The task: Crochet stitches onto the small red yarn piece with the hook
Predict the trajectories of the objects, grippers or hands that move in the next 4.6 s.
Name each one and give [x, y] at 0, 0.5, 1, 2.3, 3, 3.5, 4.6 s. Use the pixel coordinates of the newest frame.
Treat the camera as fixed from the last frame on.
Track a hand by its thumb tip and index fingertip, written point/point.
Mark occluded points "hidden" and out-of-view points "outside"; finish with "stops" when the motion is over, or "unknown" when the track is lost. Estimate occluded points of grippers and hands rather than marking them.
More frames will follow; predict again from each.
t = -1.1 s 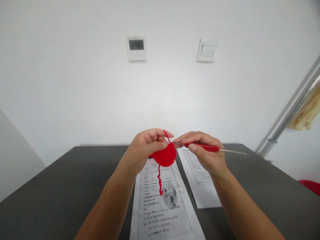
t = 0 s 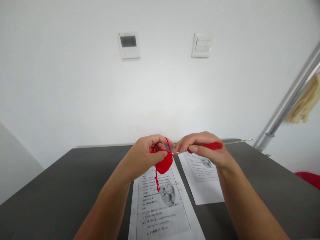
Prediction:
small red crocheted yarn piece: [163, 161] [163, 157] [164, 153] [158, 145] [161, 152] [162, 151] [157, 152]
red-handled metal crochet hook: [209, 146] [205, 157] [195, 157] [192, 152] [195, 155] [195, 153] [189, 154]
left hand: [167, 155]/[166, 153] [162, 149]/[169, 147] [161, 144]/[169, 138] [162, 135]/[165, 134] [166, 146]/[165, 140] [169, 143]/[169, 126] [167, 145]/[173, 131]
right hand: [187, 148]/[180, 154] [179, 151]/[170, 157] [173, 148]/[166, 151] [174, 145]/[166, 145] [173, 150]/[164, 145] [172, 146]/[165, 145] [169, 146]/[165, 146]

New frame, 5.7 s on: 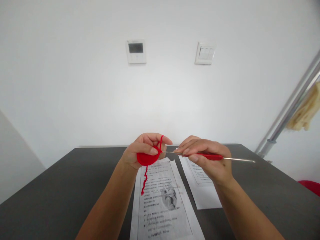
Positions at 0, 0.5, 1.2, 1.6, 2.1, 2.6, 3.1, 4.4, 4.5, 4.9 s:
small red crocheted yarn piece: [149, 157] [163, 156] [164, 153] [166, 155] [168, 156] [166, 151] [169, 151] [162, 150] [161, 150] [164, 155]
red-handled metal crochet hook: [207, 157] [200, 162] [205, 149] [208, 146] [214, 149] [215, 160] [199, 158] [210, 150] [210, 145] [199, 160]
left hand: [158, 153]/[168, 146] [174, 151]/[175, 137] [170, 145]/[170, 137] [170, 147]/[172, 139] [171, 148]/[172, 141] [166, 144]/[173, 137] [175, 144]/[169, 130] [169, 144]/[167, 142] [169, 143]/[165, 142] [171, 150]/[170, 143]
right hand: [189, 157]/[185, 156] [176, 155]/[175, 152] [185, 145]/[185, 144] [193, 145]/[190, 145] [193, 148]/[192, 151] [186, 150]/[184, 154] [177, 152]/[176, 148] [184, 145]/[185, 148] [185, 142]/[187, 145] [176, 154]/[170, 151]

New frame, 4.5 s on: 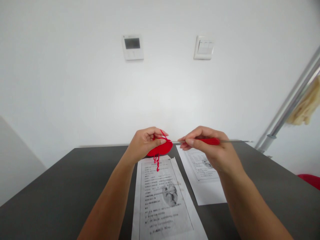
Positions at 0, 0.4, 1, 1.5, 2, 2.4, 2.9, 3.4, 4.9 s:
small red crocheted yarn piece: [161, 147] [163, 152] [164, 147] [165, 143] [159, 150] [152, 149] [149, 150] [160, 151] [167, 153]
red-handled metal crochet hook: [210, 141] [199, 157] [199, 152] [184, 158] [195, 159] [208, 162] [210, 166] [213, 154] [213, 148]
left hand: [168, 141]/[164, 139] [170, 147]/[169, 140] [175, 143]/[172, 126] [173, 137]/[168, 121] [167, 145]/[172, 130] [160, 141]/[169, 127] [157, 143]/[168, 133] [167, 145]/[166, 139] [171, 146]/[171, 135]
right hand: [184, 139]/[186, 141] [176, 151]/[169, 149] [175, 145]/[171, 145] [173, 143]/[169, 142] [173, 149]/[168, 148] [181, 154]/[177, 152] [183, 157]/[177, 154] [189, 148]/[186, 146] [192, 148]/[192, 147]

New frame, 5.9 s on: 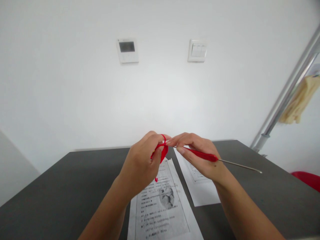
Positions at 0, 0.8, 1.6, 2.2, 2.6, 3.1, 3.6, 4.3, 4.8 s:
small red crocheted yarn piece: [162, 152] [167, 149] [155, 150] [158, 152] [161, 150] [158, 154] [147, 152] [139, 152] [153, 154]
red-handled metal crochet hook: [206, 157] [190, 169] [203, 150] [193, 161] [194, 157] [185, 162] [193, 158] [196, 164] [196, 168]
left hand: [161, 144]/[170, 147] [170, 139]/[168, 129] [161, 141]/[159, 141] [162, 144]/[161, 141] [169, 145]/[167, 127] [167, 149]/[172, 137] [158, 145]/[164, 132] [149, 147]/[157, 137] [164, 151]/[159, 145]
right hand: [176, 150]/[173, 153] [172, 151]/[167, 156] [176, 146]/[175, 148] [169, 152]/[161, 147] [171, 147]/[165, 148] [165, 150]/[163, 148] [168, 152]/[164, 150] [170, 160]/[163, 158] [172, 157]/[165, 155]

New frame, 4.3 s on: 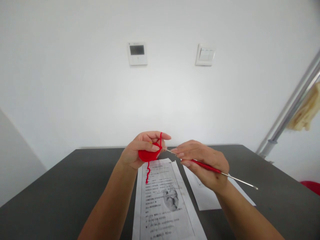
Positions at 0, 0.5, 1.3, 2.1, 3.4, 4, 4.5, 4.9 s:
small red crocheted yarn piece: [150, 153] [163, 156] [166, 153] [166, 151] [173, 158] [170, 159] stops
red-handled metal crochet hook: [209, 167] [208, 171] [211, 151] [214, 160] [211, 171] [218, 155] [224, 157] [222, 159]
left hand: [159, 149]/[167, 139] [175, 153]/[169, 147] [171, 145]/[170, 137] [166, 144]/[173, 139] [177, 149]/[174, 136] [176, 151]/[172, 138] [174, 150]/[173, 138] [171, 149]/[170, 137]
right hand: [181, 163]/[176, 160] [182, 160]/[177, 157] [190, 146]/[185, 147] [186, 150]/[184, 156] [184, 158]/[179, 158] [194, 152]/[194, 151] [197, 152]/[197, 152] [194, 152]/[194, 153]

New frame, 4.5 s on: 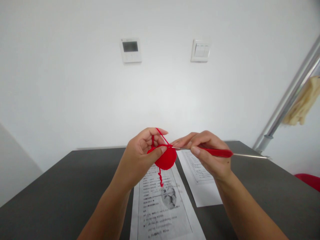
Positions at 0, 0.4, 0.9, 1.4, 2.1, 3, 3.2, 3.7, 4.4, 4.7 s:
small red crocheted yarn piece: [165, 157] [163, 157] [164, 154] [162, 150] [161, 148] [160, 147] [161, 147] [165, 142] [156, 150] [156, 151]
red-handled metal crochet hook: [218, 153] [216, 155] [213, 152] [201, 177] [194, 178] [186, 165] [195, 156] [185, 165] [194, 160] [203, 149]
left hand: [168, 147]/[168, 135] [166, 147]/[164, 135] [160, 145]/[165, 137] [156, 143]/[164, 146] [156, 143]/[163, 147] [160, 139]/[158, 123] [164, 137]/[159, 122] [164, 136]/[161, 123] [161, 139]/[162, 134] [162, 142]/[161, 137]
right hand: [191, 149]/[191, 149] [188, 149]/[188, 150] [185, 146]/[184, 148] [174, 157]/[169, 160] [171, 156]/[166, 157] [169, 154]/[165, 148] [176, 149]/[168, 149] [168, 147]/[164, 146] [176, 151]/[168, 148] [182, 144]/[175, 145]

